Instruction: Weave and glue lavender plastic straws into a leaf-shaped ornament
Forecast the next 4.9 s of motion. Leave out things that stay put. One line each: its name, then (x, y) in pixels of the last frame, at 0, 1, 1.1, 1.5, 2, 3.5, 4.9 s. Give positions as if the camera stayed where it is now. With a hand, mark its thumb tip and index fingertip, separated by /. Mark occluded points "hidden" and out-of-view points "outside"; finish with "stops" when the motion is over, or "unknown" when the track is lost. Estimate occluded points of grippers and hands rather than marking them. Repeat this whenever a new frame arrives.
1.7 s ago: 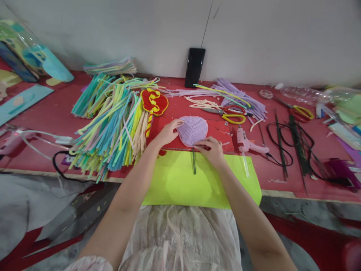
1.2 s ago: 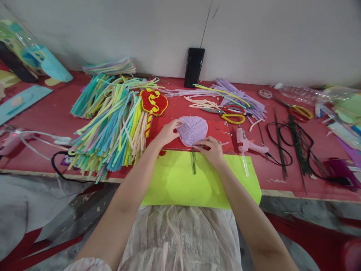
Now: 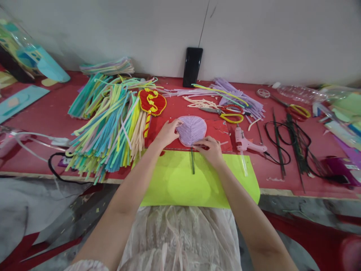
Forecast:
left hand: (177, 134)/(184, 125) (176, 133)/(183, 124) (176, 133)/(183, 123) (176, 133)/(182, 123) (176, 133)/(182, 123) (177, 133)/(181, 123) (177, 132)/(180, 131)

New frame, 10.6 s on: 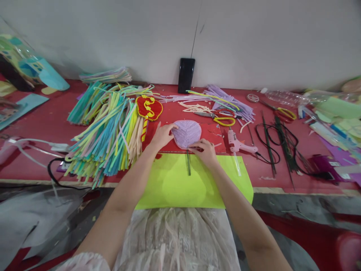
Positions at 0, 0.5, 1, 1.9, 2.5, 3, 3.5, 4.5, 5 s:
left hand: (172, 134)/(178, 129) (172, 137)/(179, 129) (175, 133)/(172, 126) (173, 132)/(173, 124) (186, 149)/(188, 146) (186, 149)/(187, 146) (185, 143)/(187, 139) (185, 145)/(190, 137) (185, 145)/(189, 133)

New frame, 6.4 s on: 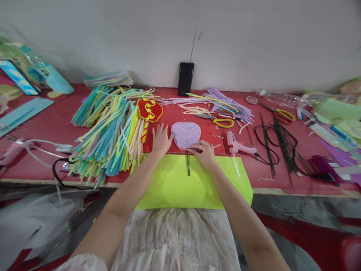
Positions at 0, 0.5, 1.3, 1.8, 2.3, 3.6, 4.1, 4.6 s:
lavender woven leaf ornament with pink trim: (186, 135) (186, 135) (184, 127) (188, 126) (173, 116) (189, 117) (185, 119) (186, 120)
left hand: (172, 134)/(168, 126) (168, 131)/(169, 130) (172, 128)/(167, 126) (169, 124)/(169, 123) (164, 123)/(163, 121) (172, 128)/(170, 128) (179, 136)/(175, 130) (181, 140)/(179, 135)
right hand: (189, 149)/(189, 148) (192, 148)/(193, 146) (211, 128)/(208, 127) (200, 120)/(199, 119) (203, 116)/(200, 115) (198, 128)/(196, 130) (196, 129)/(193, 129) (197, 128)/(196, 132)

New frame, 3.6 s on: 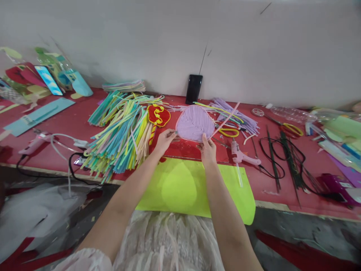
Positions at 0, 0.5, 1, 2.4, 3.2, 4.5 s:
left hand: (178, 133)/(176, 133) (184, 141)/(181, 135) (187, 145)/(184, 141) (186, 141)/(185, 144) (188, 149)/(188, 147) (185, 139)/(183, 143)

